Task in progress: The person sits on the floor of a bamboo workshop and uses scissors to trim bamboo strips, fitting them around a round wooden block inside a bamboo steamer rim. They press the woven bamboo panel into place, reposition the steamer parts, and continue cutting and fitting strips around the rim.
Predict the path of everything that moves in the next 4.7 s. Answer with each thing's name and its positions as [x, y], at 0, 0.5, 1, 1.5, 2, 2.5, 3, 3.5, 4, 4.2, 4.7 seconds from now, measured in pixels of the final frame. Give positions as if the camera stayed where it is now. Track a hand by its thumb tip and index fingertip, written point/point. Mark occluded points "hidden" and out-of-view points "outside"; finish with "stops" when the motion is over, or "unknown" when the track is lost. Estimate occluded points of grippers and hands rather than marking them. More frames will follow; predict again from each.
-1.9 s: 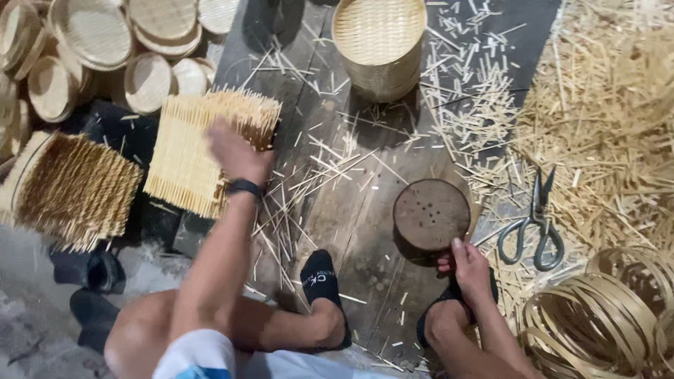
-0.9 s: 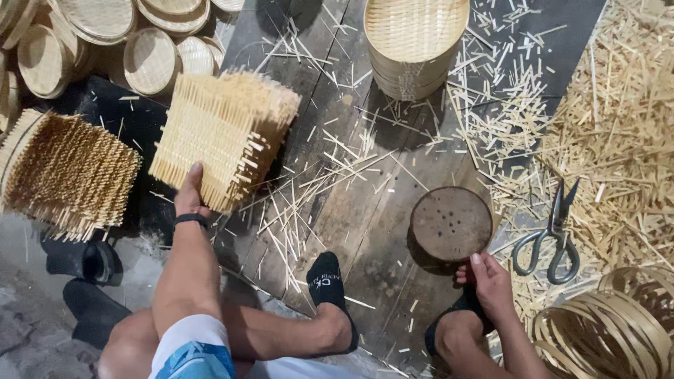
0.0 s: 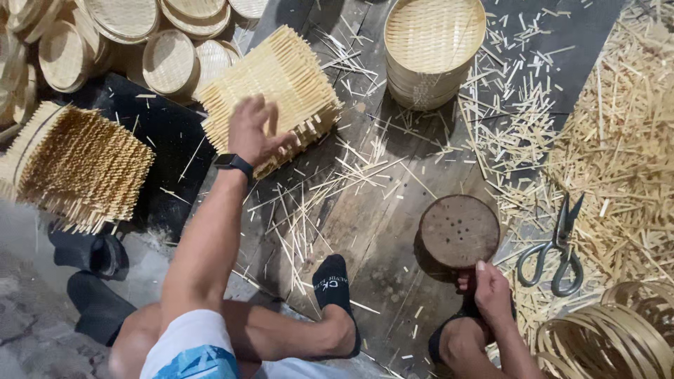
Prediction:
woven bamboo panel: hidden [250, 91] [477, 250] [451, 240] [459, 242] [465, 239] [456, 234] [462, 247] stops
woven bamboo panel: [265, 95] [246, 84] [433, 228] [378, 129] [288, 152] stops
thin bamboo ring: hidden hidden hidden hidden hidden hidden hidden hidden [543, 295] [500, 322] [431, 297]
left hand: [288, 135]/[272, 105] [260, 108]/[261, 106] [417, 265]/[423, 259] [316, 182]/[314, 179] [381, 211]/[364, 189] [390, 231]/[362, 219] [397, 253]/[399, 252] [384, 250]/[386, 255] [518, 288]/[538, 278] [504, 250]/[510, 245] [425, 179]/[414, 231]
right hand: [480, 264]/[467, 271] [469, 259]/[460, 265] [501, 248]/[472, 242] [470, 246]/[469, 243] [464, 243]/[468, 239] [468, 246]/[474, 243] [459, 238]/[466, 234] [644, 330]/[664, 339] [567, 297]/[566, 289] [524, 282]/[540, 269] [420, 241]/[431, 240]

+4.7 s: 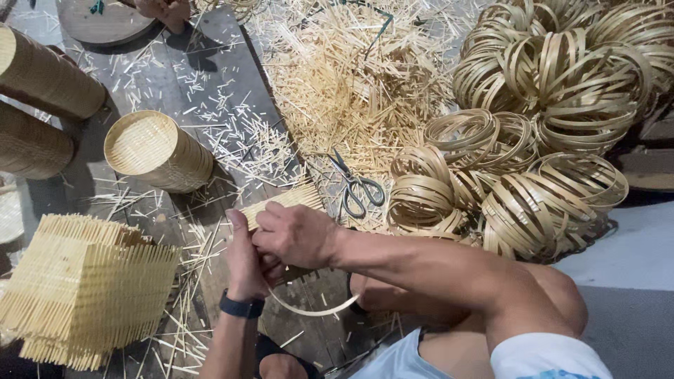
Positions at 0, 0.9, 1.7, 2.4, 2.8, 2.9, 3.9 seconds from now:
thin bamboo ring: [311, 272] [292, 227] [302, 233] [304, 235] [307, 236] [306, 237] [305, 243]
left hand: [229, 212]/[258, 247] [243, 210]/[249, 218] [270, 243]/[265, 241] [274, 245]/[267, 242] [293, 208]/[293, 206] [292, 208]/[292, 207] [292, 214]/[294, 215]
right hand: [262, 247]/[268, 239] [317, 191]/[318, 204] [326, 215]/[329, 209] [328, 215]/[330, 211] [326, 220]/[330, 215] [325, 230]/[330, 229] [303, 209]/[307, 208]

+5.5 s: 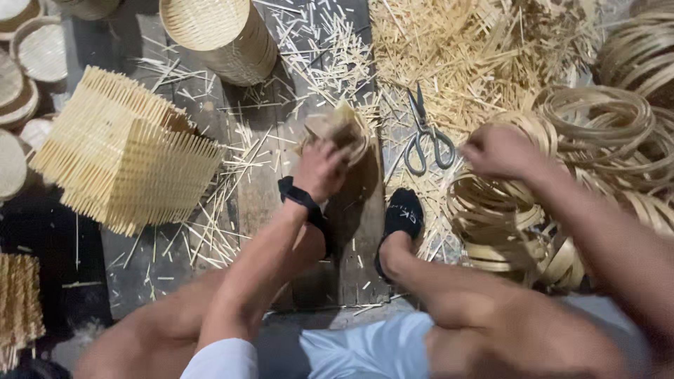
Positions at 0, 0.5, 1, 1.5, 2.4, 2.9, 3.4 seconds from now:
woven bamboo panel: [337, 139] [337, 158] [333, 157] [340, 164] [339, 162] [339, 166] [336, 162]
thin bamboo ring: [337, 141] [335, 162] [333, 161] [340, 167] [339, 165] stops
round wooden block: [337, 135] [339, 161] [332, 160] [341, 166] [342, 164] [342, 167] [337, 164]
large metal scissors: [424, 131] [424, 143] [400, 175] [392, 157] [389, 156] [390, 154] [384, 152]
left hand: [341, 173]/[346, 151] [353, 184]/[344, 138] [354, 164]/[310, 138] [364, 176]/[321, 148] [357, 180]/[327, 145] [349, 191]/[335, 145] [359, 181]/[339, 146]
right hand: [459, 150]/[470, 154] [418, 173]/[433, 163] [400, 191]/[418, 176] [402, 167]/[413, 156] [411, 167]/[416, 164] [409, 167]/[419, 158] [407, 164]/[412, 155]

